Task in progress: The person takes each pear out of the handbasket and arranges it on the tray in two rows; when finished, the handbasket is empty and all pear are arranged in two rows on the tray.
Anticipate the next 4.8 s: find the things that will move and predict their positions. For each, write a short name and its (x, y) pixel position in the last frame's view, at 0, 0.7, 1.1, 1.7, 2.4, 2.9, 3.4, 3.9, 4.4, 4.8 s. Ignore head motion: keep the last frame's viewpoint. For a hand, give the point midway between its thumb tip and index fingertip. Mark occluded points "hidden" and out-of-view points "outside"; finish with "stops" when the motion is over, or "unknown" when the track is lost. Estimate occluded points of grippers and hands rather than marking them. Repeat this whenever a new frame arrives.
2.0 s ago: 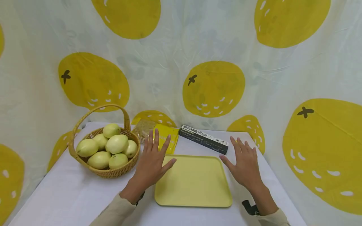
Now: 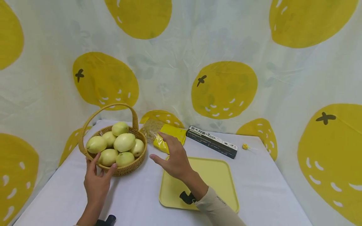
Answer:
pale yellow pear: (124, 143) (124, 143) (124, 143) (123, 142) (125, 141) (134, 141) (147, 146) (157, 152) (171, 159) (172, 159)
right hand: (157, 145) (137, 143) (129, 141) (124, 141) (126, 140) (135, 139) (149, 144) (160, 151) (174, 159) (175, 157)

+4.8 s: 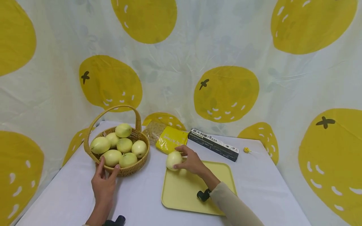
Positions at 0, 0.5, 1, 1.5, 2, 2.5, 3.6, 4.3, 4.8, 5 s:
pale yellow pear: (128, 160) (128, 160) (128, 160) (128, 160) (128, 160) (128, 160) (126, 161) (127, 159) (135, 154) (143, 156)
right hand: (177, 159) (180, 160) (178, 160) (180, 159) (173, 150) (153, 149) (126, 155) (128, 151) (139, 145) (147, 145)

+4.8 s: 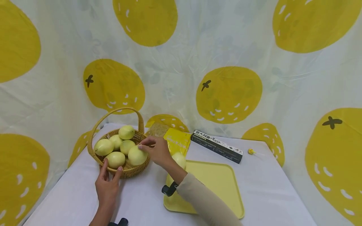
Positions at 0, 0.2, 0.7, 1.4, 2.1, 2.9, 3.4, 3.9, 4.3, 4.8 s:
pale yellow pear: (137, 156) (145, 157) (165, 159) (190, 163) stops
right hand: (142, 146) (149, 147) (170, 148) (196, 151) (199, 152) (196, 161) (196, 154) (173, 146) (154, 145) (142, 145)

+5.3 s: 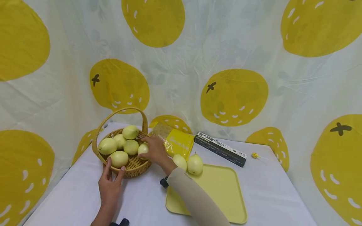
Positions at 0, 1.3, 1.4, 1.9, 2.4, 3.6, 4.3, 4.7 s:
pale yellow pear: (144, 151) (141, 147) (143, 146) (159, 144) (181, 147) (211, 162) (210, 167) (213, 168)
right hand: (142, 149) (140, 146) (142, 145) (159, 143) (183, 145) (213, 160) (212, 166) (214, 166)

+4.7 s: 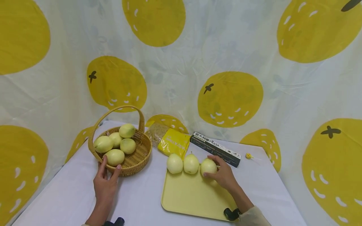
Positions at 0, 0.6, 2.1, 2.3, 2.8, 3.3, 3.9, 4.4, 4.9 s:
pale yellow pear: (208, 168) (208, 167) (219, 166) stops
yellow-green pear: (128, 146) (128, 146) (128, 146) (128, 146) (128, 145) (128, 147) (129, 142) (130, 139) (143, 140)
right hand: (209, 166) (210, 164) (139, 144) (135, 141) (128, 140) (129, 146) (128, 141) (129, 137) (142, 138)

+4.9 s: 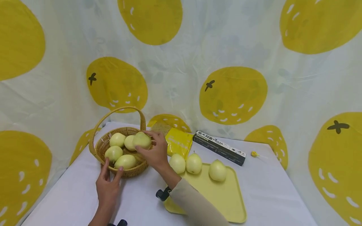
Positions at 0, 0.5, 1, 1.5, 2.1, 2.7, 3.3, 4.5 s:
yellow-green pear: (142, 141) (170, 146) (204, 152) (230, 166) (232, 176) (227, 167) stops
right hand: (142, 139) (171, 144) (206, 148) (233, 160) (236, 170) (230, 162) (233, 167) (200, 150)

